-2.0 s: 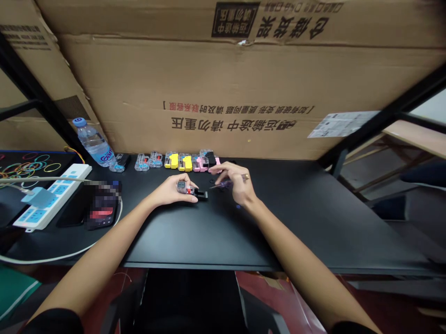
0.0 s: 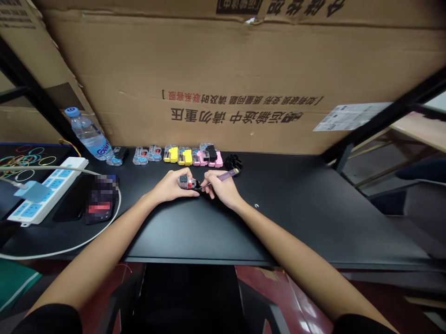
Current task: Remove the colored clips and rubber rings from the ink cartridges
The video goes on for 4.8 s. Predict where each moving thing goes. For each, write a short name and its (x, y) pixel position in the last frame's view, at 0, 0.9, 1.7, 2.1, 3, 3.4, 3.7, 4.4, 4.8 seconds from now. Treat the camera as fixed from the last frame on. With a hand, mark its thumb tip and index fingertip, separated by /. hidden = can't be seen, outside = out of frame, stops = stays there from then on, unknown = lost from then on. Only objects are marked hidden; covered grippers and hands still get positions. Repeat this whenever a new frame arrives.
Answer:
purple precision screwdriver: (223, 177) (218, 179) (224, 175) (215, 179) (214, 170) (225, 174) (209, 184) (207, 184) (212, 180)
clear ink cartridge: (187, 182) (188, 183) (184, 177) (175, 167) (181, 173) (184, 176) (186, 177) (186, 178) (189, 182)
black cartridge clip: (199, 187) (198, 187) (197, 179) (188, 168) (193, 174) (198, 180) (197, 183) (196, 182) (204, 181)
left hand: (200, 196)/(187, 184) (202, 195)/(189, 183) (198, 189)/(185, 179) (189, 171)/(178, 167) (192, 180)/(182, 176) (193, 187)/(189, 175) (191, 186)/(191, 178) (189, 185)/(190, 177) (190, 184)/(195, 180)
right hand: (203, 175)/(202, 186) (200, 173)/(200, 186) (207, 168)/(206, 180) (198, 176)/(207, 187) (203, 166)/(202, 173) (226, 157)/(214, 170) (203, 181)/(196, 180) (199, 184)/(195, 184) (203, 180)/(200, 178)

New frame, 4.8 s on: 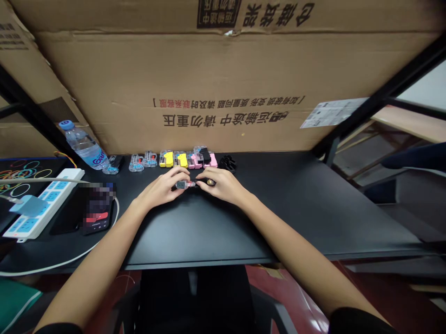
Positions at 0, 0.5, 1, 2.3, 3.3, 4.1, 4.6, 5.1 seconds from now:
purple precision screwdriver: (208, 182) (207, 181) (237, 165) (201, 160) (212, 176) stops
clear ink cartridge: (184, 185) (184, 182) (182, 178) hidden (144, 178) stops
black cartridge clip: (199, 183) (201, 180) (227, 166) hidden hidden hidden hidden hidden
clear ink cartridge: (199, 150) (199, 150) (199, 150) (197, 153) (181, 172) (182, 185) stops
black cartridge clip: (205, 155) (205, 155) (205, 155) (202, 155) (194, 177) (198, 190) stops
left hand: (186, 187)/(190, 183) (187, 184)/(191, 180) (184, 181)/(185, 166) (158, 172)/(153, 178) (187, 175)/(180, 168) (193, 199)/(192, 183) (195, 200)/(194, 188) (197, 201)/(195, 188)
right hand: (199, 182)/(196, 180) (200, 177)/(199, 178) (232, 167)/(236, 173) (195, 159)/(202, 149) (198, 183)/(196, 176) (201, 163)/(201, 179) (196, 168)/(206, 181) (195, 165)/(205, 182)

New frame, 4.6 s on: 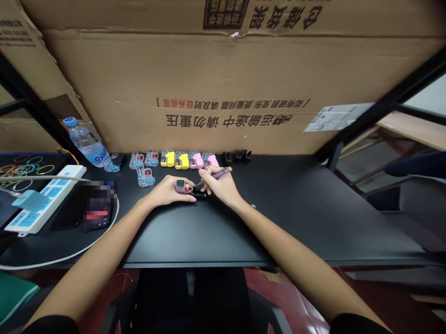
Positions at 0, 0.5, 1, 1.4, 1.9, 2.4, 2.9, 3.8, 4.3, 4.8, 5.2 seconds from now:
purple precision screwdriver: (216, 175) (215, 175) (213, 178) (215, 173) (212, 176) (218, 175) (214, 177) (213, 175) (212, 175) (208, 184) (217, 178)
black cartridge clip: (199, 192) (199, 192) (199, 193) (201, 192) (199, 192) (198, 191) (197, 191) (197, 188) (195, 188) (193, 185) (194, 183)
left hand: (196, 201)/(195, 189) (197, 201)/(196, 188) (198, 203)/(196, 193) (199, 203)/(199, 190) (197, 201)/(197, 189) (196, 200)/(196, 187) (194, 200)/(195, 186) (196, 195)/(195, 185) (195, 194)/(194, 185) (197, 188)/(193, 183) (194, 189)/(190, 179)
right hand: (197, 169)/(207, 182) (196, 165)/(206, 182) (194, 170)/(202, 186) (198, 167)/(201, 182) (196, 167)/(200, 184) (199, 165)/(202, 182) (195, 170)/(199, 186) (197, 168)/(199, 184) (196, 167)/(198, 184) (195, 172)/(202, 190) (202, 167)/(201, 184)

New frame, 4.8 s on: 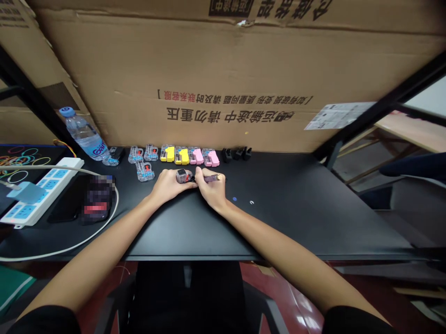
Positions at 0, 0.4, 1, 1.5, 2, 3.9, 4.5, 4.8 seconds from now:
purple precision screwdriver: (208, 179) (217, 174) (223, 177) (224, 173) (216, 168) (213, 173) (211, 174) (205, 179)
clear ink cartridge: (184, 176) (182, 176) (180, 176) (181, 176) (180, 177) (174, 168) (175, 167) (183, 175)
black cartridge clip: (194, 180) (195, 178) (194, 177) (195, 177) (195, 179) (188, 168) (189, 167) (195, 177)
left hand: (197, 183)/(193, 178) (193, 184)/(190, 174) (193, 183)/(188, 172) (193, 183)/(189, 173) (192, 186)/(191, 174) (186, 174)/(182, 165) (188, 175)/(182, 166) (194, 187)/(188, 172)
right hand: (195, 167)/(202, 185) (202, 162)/(201, 179) (215, 162)/(206, 177) (213, 159)/(206, 174) (213, 167)/(206, 169) (210, 176)/(204, 175) (206, 176)/(197, 169) (195, 182)/(192, 176)

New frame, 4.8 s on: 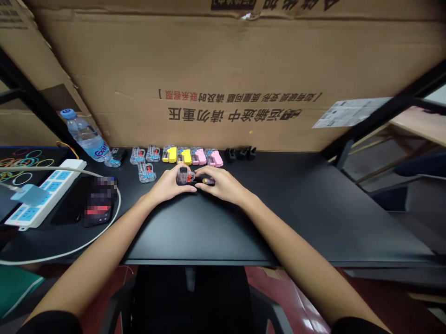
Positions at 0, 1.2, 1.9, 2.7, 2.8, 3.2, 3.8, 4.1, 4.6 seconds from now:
purple precision screwdriver: (208, 181) (210, 179) (216, 174) (238, 159) (239, 157) (234, 164) (219, 166) (221, 165) (218, 163)
clear ink cartridge: (146, 173) (146, 173) (146, 173) (146, 173) (146, 173) (146, 173) (133, 174) (129, 174) (134, 173)
clear ink cartridge: (185, 176) (188, 177) (186, 171) (185, 182) (185, 182) (182, 186) (167, 179) (161, 176) (151, 172)
black cartridge clip: (198, 179) (200, 180) (202, 171) (229, 163) (229, 162) (228, 155) hidden hidden hidden
left hand: (197, 189)/(190, 174) (192, 183)/(192, 178) (188, 176)/(189, 167) (188, 179)/(187, 170) (187, 179)/(186, 170) (192, 186)/(190, 187) (162, 177)/(168, 178) (160, 173)/(166, 173) (179, 177)/(181, 178)
right hand: (198, 184)/(195, 177) (202, 181)/(196, 176) (211, 171)/(207, 171) (235, 162)/(233, 162) (236, 158)/(234, 158) (226, 166)/(225, 166) (217, 168)/(211, 159) (217, 167)/(214, 159) (214, 165)/(214, 155)

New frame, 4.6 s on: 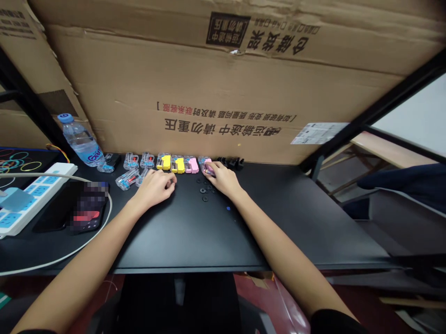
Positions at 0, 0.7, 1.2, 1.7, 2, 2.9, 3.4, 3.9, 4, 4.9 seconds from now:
purple precision screwdriver: (210, 172) (209, 171) (218, 167) (202, 187) (205, 185) (216, 179) (213, 181) (213, 180) (213, 180) (212, 184)
ink cartridge with pink clip: (206, 165) (205, 164) (207, 156) (187, 180) (185, 177) (184, 191) stops
left hand: (172, 184)/(175, 185) (174, 186)/(178, 188) (176, 182)/(181, 179) (185, 181)/(185, 176) (181, 171)/(177, 168) (191, 201)/(180, 189) (192, 205)/(183, 192) (192, 204)/(182, 194) (193, 205)/(182, 194) (193, 205)/(189, 189)
right hand: (206, 173)/(206, 164) (209, 172)/(205, 160) (214, 165)/(212, 154) (197, 186)/(189, 180) (200, 184)/(196, 181) (204, 167)/(198, 184) (193, 173)/(195, 188) (194, 172)/(195, 186) (194, 172)/(195, 186) (190, 176)/(196, 189)

